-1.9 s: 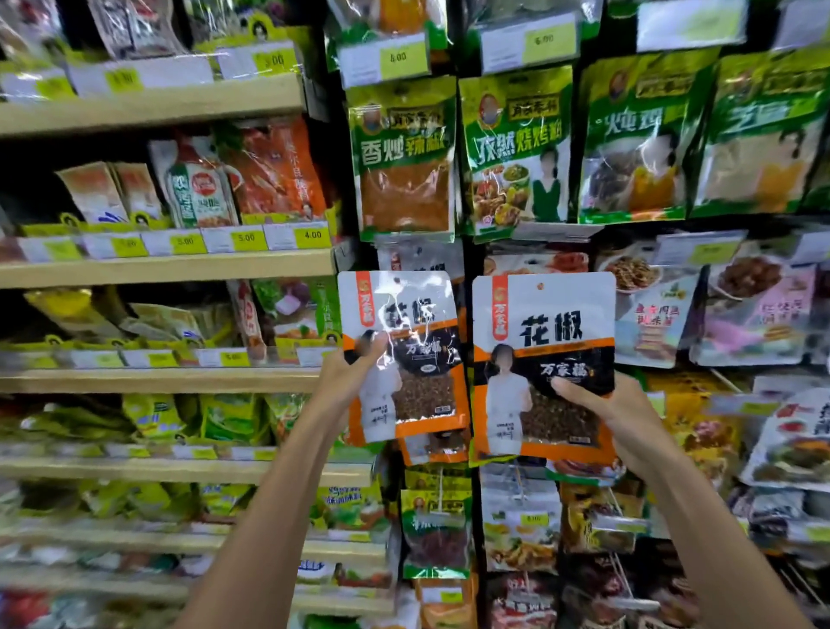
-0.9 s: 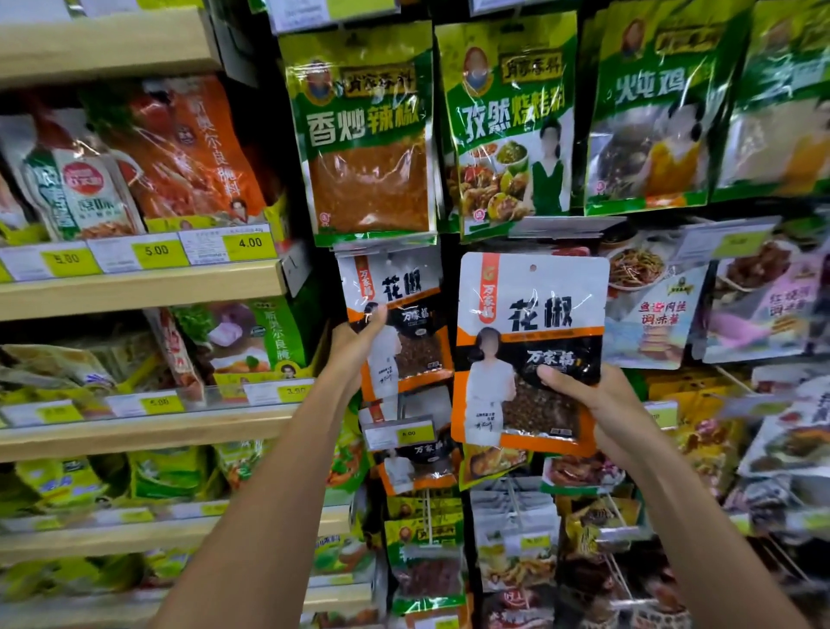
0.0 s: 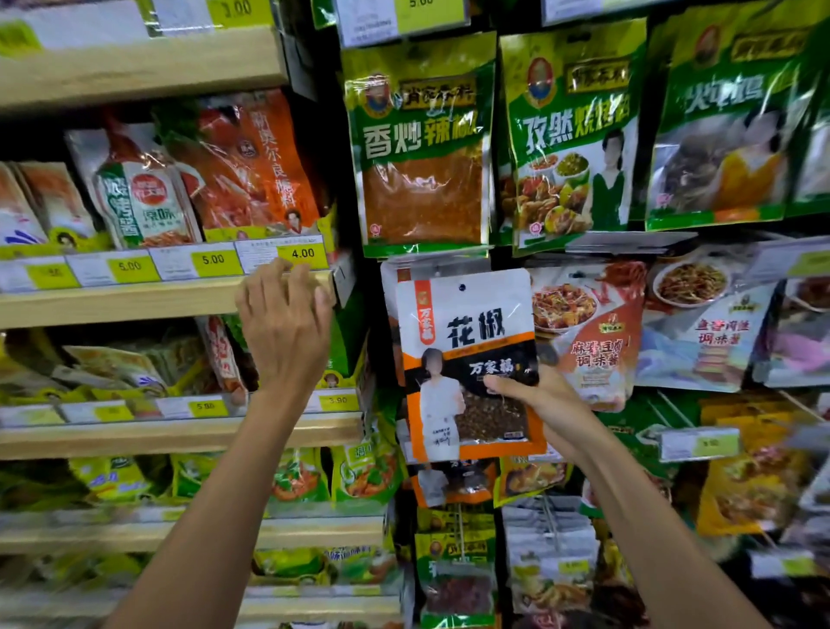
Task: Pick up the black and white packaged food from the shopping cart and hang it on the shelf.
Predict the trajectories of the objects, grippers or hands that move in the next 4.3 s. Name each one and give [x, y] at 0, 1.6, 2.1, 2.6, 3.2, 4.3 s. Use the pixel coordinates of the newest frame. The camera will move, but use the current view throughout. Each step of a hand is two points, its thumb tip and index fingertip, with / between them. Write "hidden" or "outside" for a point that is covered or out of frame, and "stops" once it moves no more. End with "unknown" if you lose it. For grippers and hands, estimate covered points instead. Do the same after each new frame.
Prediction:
black and white peppercorn packet: [472, 366] [436, 320] stops
left hand: [310, 283]/[298, 272] [335, 307]/[333, 285] [703, 579]/[715, 600] outside outside outside
right hand: [480, 377]/[477, 357] [508, 387]/[520, 371] outside outside outside outside

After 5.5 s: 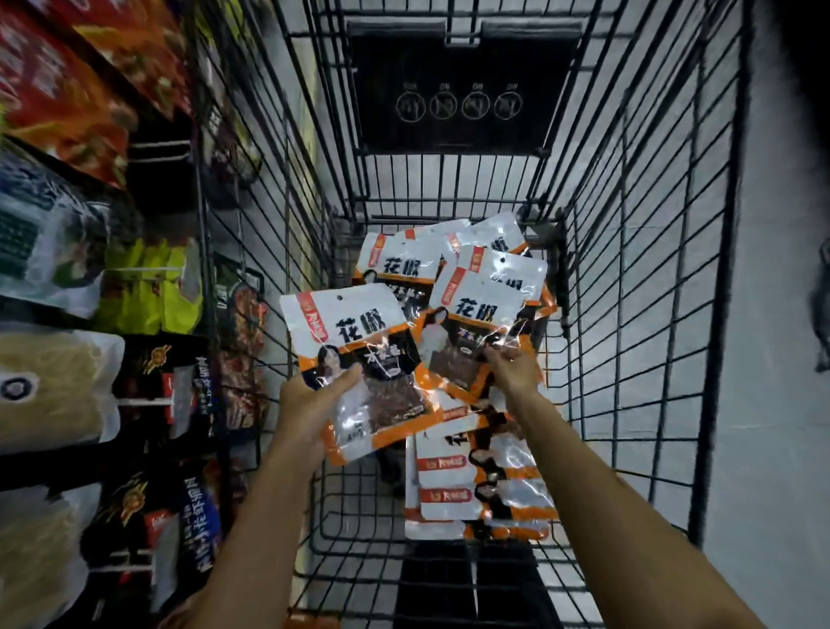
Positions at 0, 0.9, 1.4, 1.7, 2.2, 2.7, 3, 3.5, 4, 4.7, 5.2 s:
black and white peppercorn packet: [363, 372] [354, 433] outside hidden hidden hidden hidden hidden hidden hidden hidden
black and white peppercorn packet: [469, 327] [513, 357] outside hidden hidden hidden hidden hidden hidden hidden hidden
left hand: [364, 368]/[344, 369] [360, 422]/[333, 423] outside unknown
right hand: [487, 349]/[487, 354] [518, 372]/[516, 370] outside unknown

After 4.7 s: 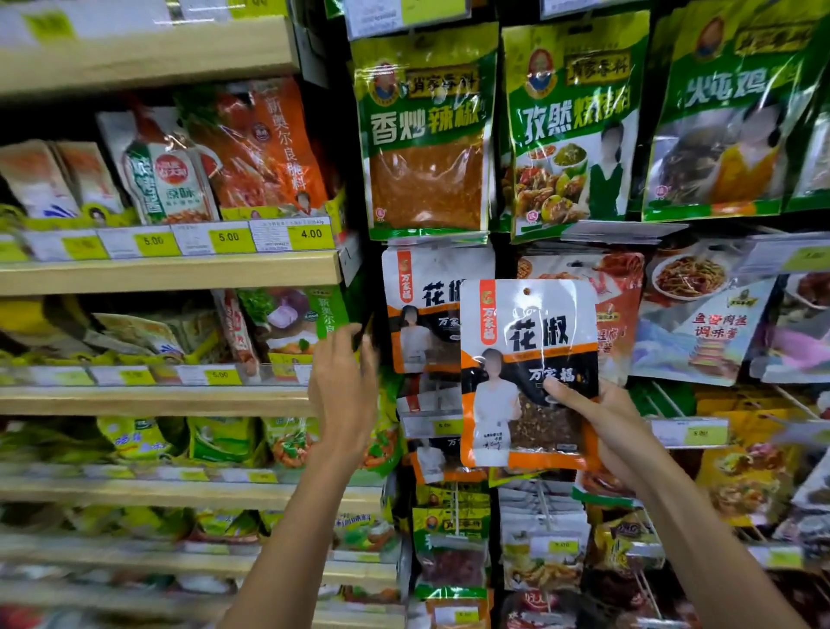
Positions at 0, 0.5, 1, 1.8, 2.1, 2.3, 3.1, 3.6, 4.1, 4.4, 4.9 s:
black and white peppercorn packet: [529, 374] [457, 335] [434, 330] [438, 321] [444, 313] [440, 308] [442, 304] hidden hidden hidden hidden
left hand: [361, 334]/[353, 325] [314, 258]/[305, 252] [314, 262]/[306, 253] [313, 263]/[307, 254] [313, 262]/[307, 253] [314, 263]/[307, 253] [418, 339]/[419, 325] outside outside outside outside
right hand: [548, 383]/[541, 371] [478, 345]/[476, 338] [453, 341]/[455, 336] [453, 323]/[461, 319] [468, 338]/[484, 339] [466, 327]/[492, 331] [556, 415]/[551, 408] outside outside outside outside

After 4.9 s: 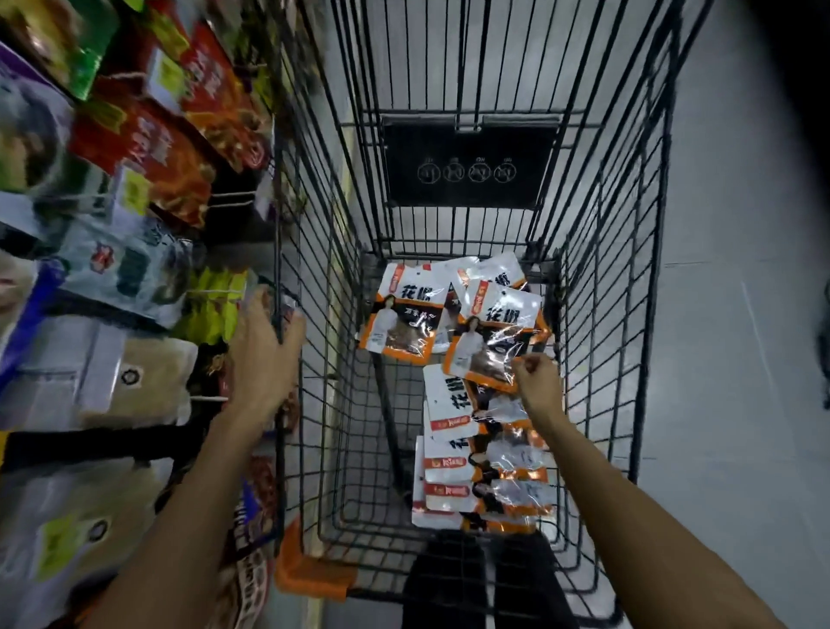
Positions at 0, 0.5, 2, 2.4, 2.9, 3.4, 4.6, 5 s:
black and white peppercorn packet: [493, 336] [485, 332] [398, 311] [406, 317] [381, 310] [244, 516] hidden hidden
black and white peppercorn packet: [501, 275] [501, 275] [497, 306] [506, 302] [521, 285] [487, 368] hidden hidden
left hand: [298, 308]/[263, 285] [287, 292]/[273, 273] [406, 308]/[385, 315] [408, 319]/[391, 327] [383, 318]/[371, 321] [259, 568]/[224, 541] unknown
right hand: [516, 359]/[516, 360] [484, 350]/[507, 354] [497, 320]/[532, 306] [503, 314]/[524, 315] [519, 297]/[530, 298] [507, 402]/[515, 388] unknown

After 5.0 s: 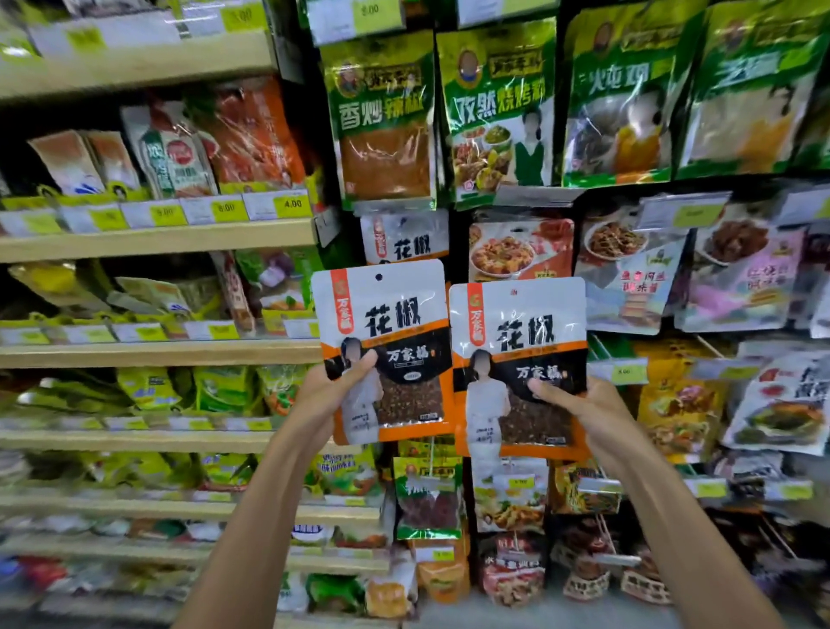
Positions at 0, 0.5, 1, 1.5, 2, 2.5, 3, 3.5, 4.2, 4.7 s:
black and white peppercorn packet: [385, 351] [398, 297] [403, 283] [406, 277] [392, 265] hidden hidden hidden hidden hidden
black and white peppercorn packet: [520, 368] [526, 326] [515, 313] [506, 315] [455, 300] [385, 273] [389, 275] [401, 270] [400, 265] hidden
left hand: [375, 355]/[353, 372] [386, 291]/[377, 306] [394, 280]/[395, 287] [399, 264]/[378, 277] [333, 277]/[331, 276] [286, 224]/[282, 219] [287, 227]/[282, 221] [287, 227]/[283, 222] [439, 324]/[442, 324] outside
right hand: [528, 381]/[528, 373] [538, 343]/[539, 339] [530, 334]/[534, 331] [525, 338]/[528, 334] [474, 321]/[477, 321] [402, 290]/[410, 290] [402, 287]/[421, 283] [410, 282]/[429, 276] [559, 395]/[552, 392] outside

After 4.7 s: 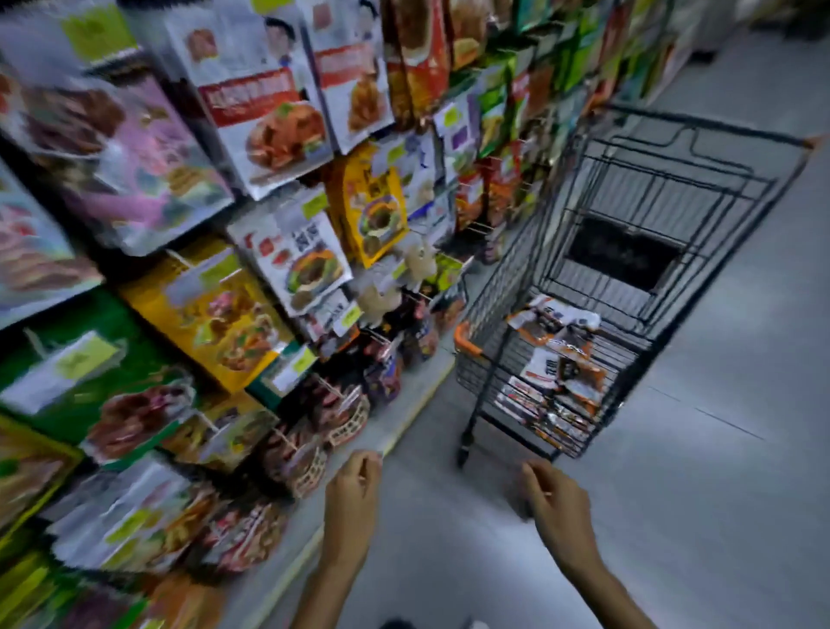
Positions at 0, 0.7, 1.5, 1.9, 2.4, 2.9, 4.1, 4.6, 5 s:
black and white peppercorn packet: [567, 374] [567, 374] [566, 376] [569, 378] [565, 298] [521, 313] [524, 267] [431, 223] [15, 348]
black and white peppercorn packet: [551, 405] [551, 405] [551, 405] [551, 405] [551, 405] [554, 396] [600, 301] [547, 217] [315, 249]
left hand: [371, 461]/[381, 472] [491, 293]/[492, 297] [499, 277]/[499, 275] [499, 277]/[498, 276] [554, 291]/[547, 294] [517, 310]/[511, 314] [528, 270]/[508, 268] [436, 231]/[414, 242] [31, 387]/outside
right hand: [521, 470]/[511, 474] [606, 357]/[598, 359] [564, 380]/[580, 361] [572, 375]/[584, 370] [578, 312]/[573, 311] [560, 384]/[572, 369] [602, 299]/[604, 309] [550, 225]/[551, 227] [329, 245]/[327, 247]

